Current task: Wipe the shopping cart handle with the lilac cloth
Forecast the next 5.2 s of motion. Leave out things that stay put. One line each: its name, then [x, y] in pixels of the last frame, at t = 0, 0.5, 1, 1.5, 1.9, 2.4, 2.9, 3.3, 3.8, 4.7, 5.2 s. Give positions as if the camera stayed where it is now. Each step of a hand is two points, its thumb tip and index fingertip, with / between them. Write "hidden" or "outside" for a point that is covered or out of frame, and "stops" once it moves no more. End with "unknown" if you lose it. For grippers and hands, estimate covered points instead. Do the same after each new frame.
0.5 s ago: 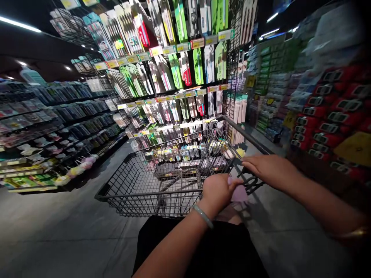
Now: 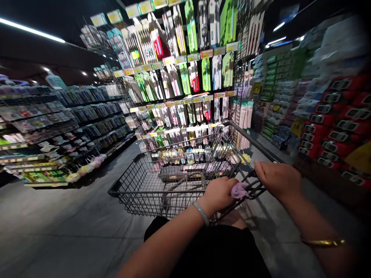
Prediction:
lilac cloth: [239, 190] [234, 191] [214, 191] [213, 193] [198, 199] [214, 197] [173, 198] [211, 198] [188, 197] [178, 197] [177, 194]
left hand: [237, 192]/[236, 186] [231, 192]/[229, 187] [211, 193]/[210, 186] [207, 192]/[209, 188] [195, 199]/[197, 193] [206, 200]/[208, 190] [173, 199]/[174, 191] [204, 199]/[207, 189] [184, 200]/[184, 189] [176, 199]/[175, 193] [176, 197]/[175, 190]
right hand: [258, 164]/[264, 174] [240, 165]/[246, 167] [241, 166]/[245, 164] [212, 175]/[220, 185] [215, 179]/[224, 190] [217, 181]/[225, 188] [218, 180]/[225, 187] [219, 181]/[225, 187] [220, 179]/[227, 186] [219, 179]/[226, 185] [199, 184]/[212, 192]

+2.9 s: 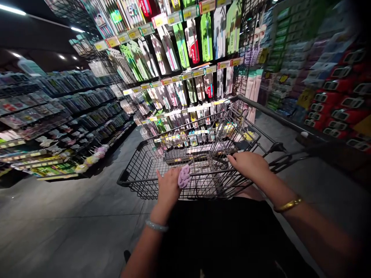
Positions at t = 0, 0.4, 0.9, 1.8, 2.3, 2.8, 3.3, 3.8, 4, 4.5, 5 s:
lilac cloth: [184, 177] [223, 173] [199, 175] [189, 176] [188, 174] [198, 171] [215, 161] [227, 158] [224, 160] [206, 161] [199, 165]
black wire shopping cart: [198, 158] [199, 157] [204, 159] [203, 160] [201, 161] [207, 162] [219, 153] [226, 150] [228, 152] [225, 151] [221, 151]
left hand: [184, 178]/[184, 170] [217, 175]/[219, 165] [196, 178]/[195, 168] [187, 178]/[185, 172] [186, 176]/[185, 169] [193, 173]/[194, 168] [209, 164]/[210, 160] [221, 161]/[221, 156] [220, 161]/[219, 157] [205, 165]/[202, 160] [194, 168]/[195, 159]
right hand: [230, 156]/[236, 163] [231, 157]/[236, 162] [232, 155]/[238, 162] [230, 155]/[237, 160] [210, 161]/[222, 168] [220, 158]/[232, 166] [238, 149]/[248, 156] [224, 147]/[230, 155] [224, 148]/[232, 156] unknown

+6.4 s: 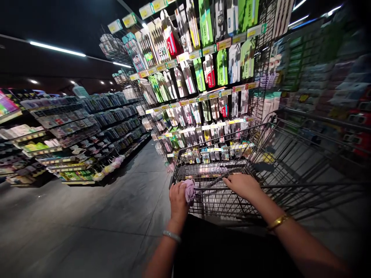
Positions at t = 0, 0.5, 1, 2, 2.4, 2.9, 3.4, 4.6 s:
lilac cloth: [189, 190] [185, 190] [187, 189] [183, 179] [183, 188] [183, 186] [173, 172] [190, 197]
black wire shopping cart: [241, 178] [240, 178] [242, 178] [237, 178] [239, 175] [241, 175] [230, 175] [219, 174]
left hand: [189, 193]/[188, 184] [187, 195]/[187, 186] [187, 191]/[187, 186] [174, 173]/[172, 169] unknown
right hand: [225, 178]/[231, 185] [226, 179]/[232, 185] [225, 179]/[233, 186] [193, 191]/[181, 182] [182, 196]/[185, 188] [189, 191]/[185, 188] [176, 175]/[171, 173] [188, 195]/[186, 196]

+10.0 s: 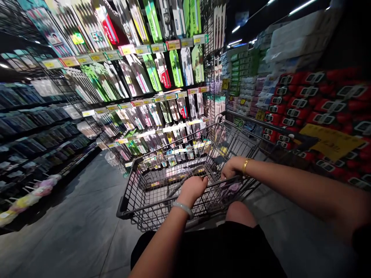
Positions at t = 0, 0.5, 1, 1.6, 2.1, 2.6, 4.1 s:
lilac cloth: [231, 188] [236, 176] [220, 185] [232, 166] [254, 183] [240, 189] [172, 227]
black wire shopping cart: [188, 178] [189, 173] [189, 175] [192, 177] [195, 174] [196, 174] [184, 184]
left hand: [208, 176]/[204, 187] [209, 174]/[204, 186] [205, 176]/[203, 185] [207, 175]/[203, 185] [207, 175]/[203, 185] [208, 173]/[202, 184] [165, 203]/[162, 207]
right hand: [229, 186]/[228, 184] [236, 174]/[234, 172] [229, 179]/[223, 181] [240, 174]/[230, 166] [256, 190]/[256, 181] [238, 193]/[240, 186] [170, 213]/[170, 217]

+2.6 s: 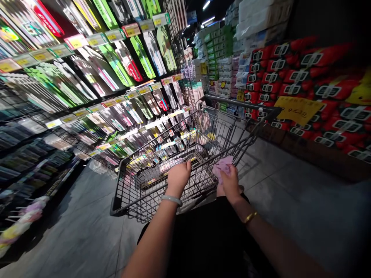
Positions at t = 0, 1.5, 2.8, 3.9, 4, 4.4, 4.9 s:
lilac cloth: [223, 168] [165, 215] [171, 198] [188, 185] [188, 176] [195, 182] [199, 176]
black wire shopping cart: [180, 163] [170, 175] [173, 175] [174, 171] stops
left hand: [190, 160]/[187, 171] [154, 196]/[152, 201] stops
right hand: [221, 172]/[222, 165] [161, 204]/[162, 208] [175, 208]/[165, 205] [193, 190]/[188, 185] [192, 183]/[189, 178] [201, 185]/[197, 181] [205, 181]/[201, 175]

